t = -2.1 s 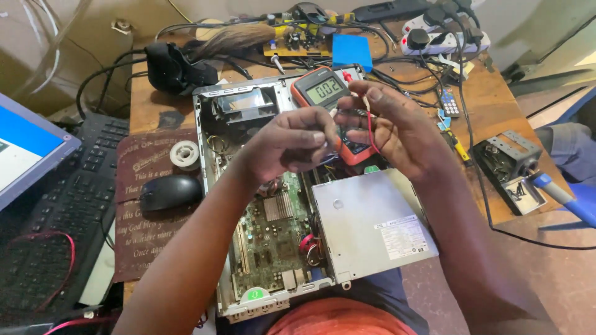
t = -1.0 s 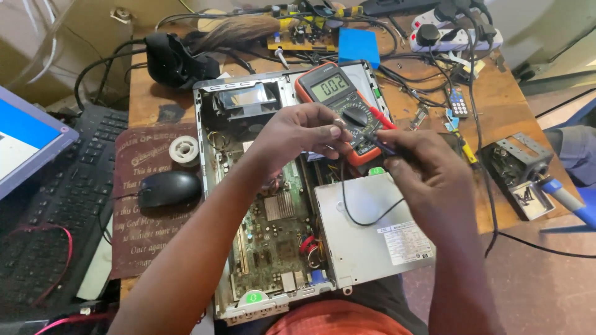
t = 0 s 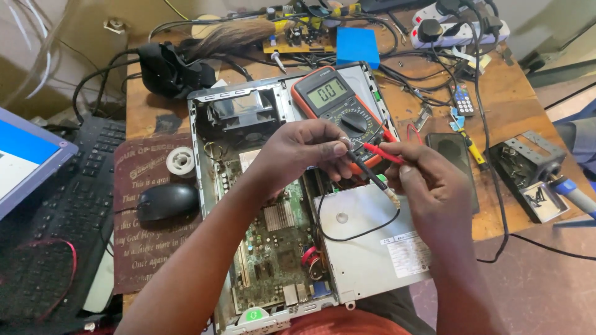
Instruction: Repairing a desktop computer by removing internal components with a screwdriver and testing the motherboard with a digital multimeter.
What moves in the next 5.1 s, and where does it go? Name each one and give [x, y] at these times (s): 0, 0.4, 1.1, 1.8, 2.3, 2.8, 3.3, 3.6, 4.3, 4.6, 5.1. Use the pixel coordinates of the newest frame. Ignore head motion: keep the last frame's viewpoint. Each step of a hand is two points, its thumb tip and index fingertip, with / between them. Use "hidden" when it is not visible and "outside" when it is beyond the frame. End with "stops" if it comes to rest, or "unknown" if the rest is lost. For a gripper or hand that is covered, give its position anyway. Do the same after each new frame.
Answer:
silver coin cell battery: [346, 142] [346, 144] [347, 145] [348, 153] [349, 156] [350, 156] [354, 155] stops
red multimeter probe: [384, 154] [377, 158] [374, 169] [374, 177] [375, 180] [376, 179] [381, 177] [388, 180] [369, 170] [361, 173] [362, 169]
black multimeter probe: [368, 172] [369, 172] [361, 171] [357, 176] [356, 176] [358, 177] [367, 174] [370, 169] [374, 164] [368, 165] [376, 162]
left hand: [344, 149]/[348, 150] [347, 150]/[350, 151] [348, 151]/[350, 150] [349, 158]/[349, 161] [352, 162]/[350, 165] [353, 163]/[351, 166] [352, 155]/[352, 167] [349, 152]/[354, 164] [353, 162]/[357, 159] [352, 159]/[345, 169] [349, 144]/[347, 158]
right hand: [406, 165]/[386, 146] [401, 173]/[377, 153] [376, 175]/[366, 155] [363, 184]/[359, 155] [359, 190]/[358, 162] [356, 189]/[357, 157] [362, 185]/[360, 159] [367, 179]/[362, 157] [373, 177]/[371, 162] [367, 182]/[364, 160] [375, 177]/[368, 150]

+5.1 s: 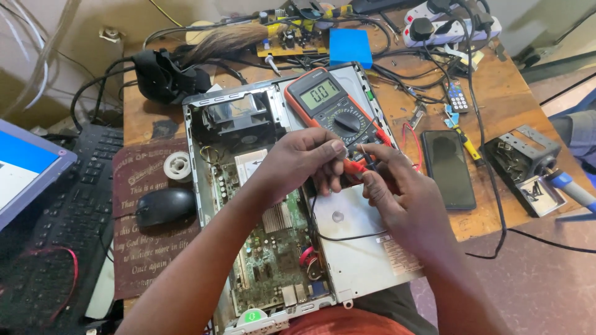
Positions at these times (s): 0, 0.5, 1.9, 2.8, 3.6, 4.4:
red multimeter probe: [356, 168] [360, 165] [377, 183] [361, 174] stops
black multimeter probe: [369, 162] [373, 160] [378, 178] [370, 175] [378, 180] [377, 181]
left hand: [341, 144]/[340, 158] [347, 158]/[349, 158] [347, 162]/[347, 161] [345, 158]/[345, 158] [347, 162]/[349, 161] [344, 164]/[351, 155]
right hand: [368, 177]/[361, 150] [371, 173]/[365, 148] [363, 176]/[355, 162] [360, 182]/[355, 155] [358, 179]/[357, 160] [357, 177]/[356, 159]

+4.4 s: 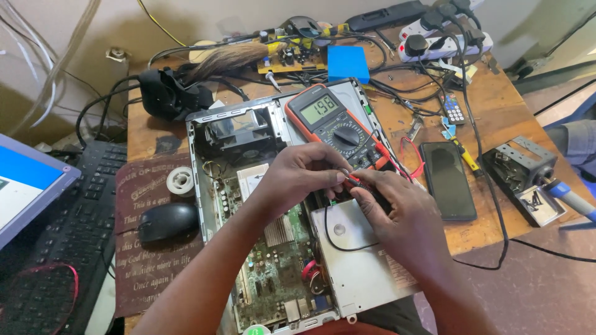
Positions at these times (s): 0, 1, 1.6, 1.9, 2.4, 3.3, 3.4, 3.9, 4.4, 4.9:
red multimeter probe: [359, 184] [350, 185] [341, 182] [340, 181] [340, 181] [347, 183] stops
black multimeter probe: [376, 194] [365, 181] [335, 185] [333, 185] [327, 188] hidden hidden hidden hidden hidden
left hand: [343, 178]/[349, 168] [332, 170]/[341, 164] [320, 164]/[330, 157] [320, 163]/[330, 155] [321, 162]/[327, 154] [335, 169]/[340, 158] [334, 170]/[340, 161] [338, 178]/[344, 168] [338, 177]/[344, 169] [339, 177]/[339, 169]
right hand: [356, 190]/[354, 173] [361, 185]/[352, 160] [344, 133]/[348, 131] [340, 138]/[348, 137] [374, 142]/[346, 119] [346, 193]/[344, 170] [357, 186]/[345, 164] [353, 188]/[348, 171] [355, 189]/[345, 176] [354, 188]/[344, 176]

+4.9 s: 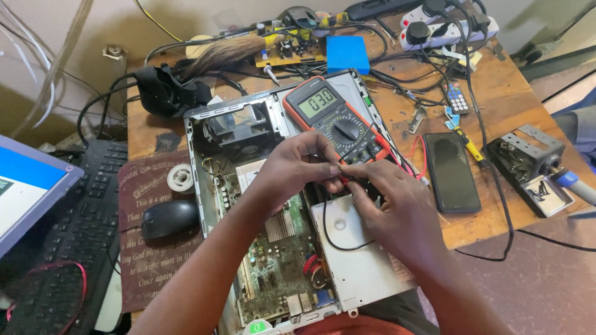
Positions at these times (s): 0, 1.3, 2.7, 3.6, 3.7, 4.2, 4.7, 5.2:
left hand: [338, 171]/[338, 163] [334, 169]/[331, 163] [337, 167]/[328, 160] [337, 170]/[331, 162] [335, 168]/[328, 161] stops
right hand: [353, 183]/[342, 171] [357, 176]/[348, 163] [365, 189]/[358, 174] [359, 187]/[354, 172] [371, 183]/[365, 166] [383, 180]/[371, 169] [390, 178]/[379, 163] [391, 179]/[381, 162]

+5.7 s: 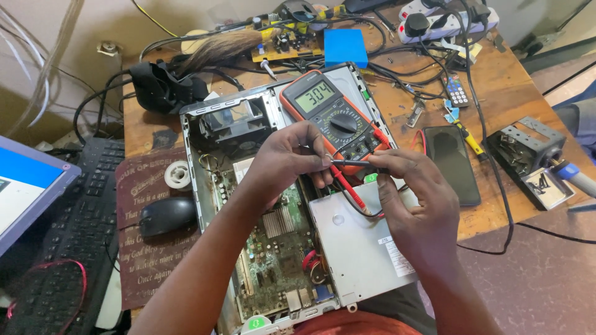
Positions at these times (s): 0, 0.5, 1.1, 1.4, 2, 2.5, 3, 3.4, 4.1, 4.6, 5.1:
silver coin cell battery: [329, 159] [330, 161] [334, 166] [313, 142] [300, 133] [268, 132] hidden hidden hidden hidden hidden
red multimeter probe: [348, 187] [349, 189] [349, 183] [450, 142] [411, 106] hidden hidden hidden hidden hidden hidden
black multimeter probe: [357, 164] [354, 166] [359, 180] [455, 152] [408, 100] hidden hidden hidden hidden hidden hidden
left hand: [331, 164]/[320, 156] [335, 166]/[323, 159] [334, 167]/[332, 157] [317, 143]/[313, 138] [307, 134]/[305, 126] [275, 126]/[278, 114] [230, 119]/[238, 131] [240, 122]/[248, 130] [239, 124]/[250, 130] [242, 124]/[249, 129] [252, 121]/[256, 132]
right hand: [383, 175]/[372, 162] [364, 182]/[362, 165] [351, 192]/[354, 174] [442, 157]/[436, 137] [421, 96]/[409, 83] [280, 123]/[281, 123] [245, 228]/[223, 236] [233, 230]/[245, 234] [260, 214]/[267, 231] [254, 229]/[238, 234] [274, 234]/[239, 235]

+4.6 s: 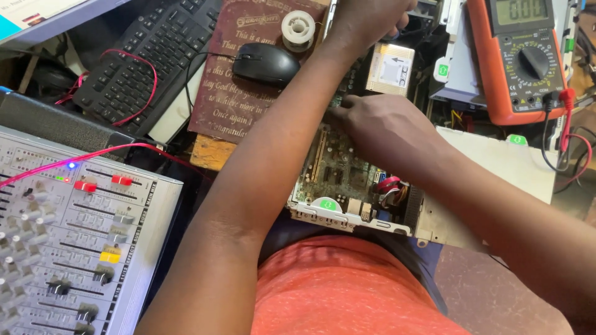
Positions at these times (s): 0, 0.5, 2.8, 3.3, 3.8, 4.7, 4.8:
right hand: [355, 123]/[334, 119] [374, 138]/[331, 122] [371, 134]/[348, 110] [361, 115]/[354, 118] [458, 198]/[432, 186] [476, 186]/[454, 182] [477, 186]/[455, 178]

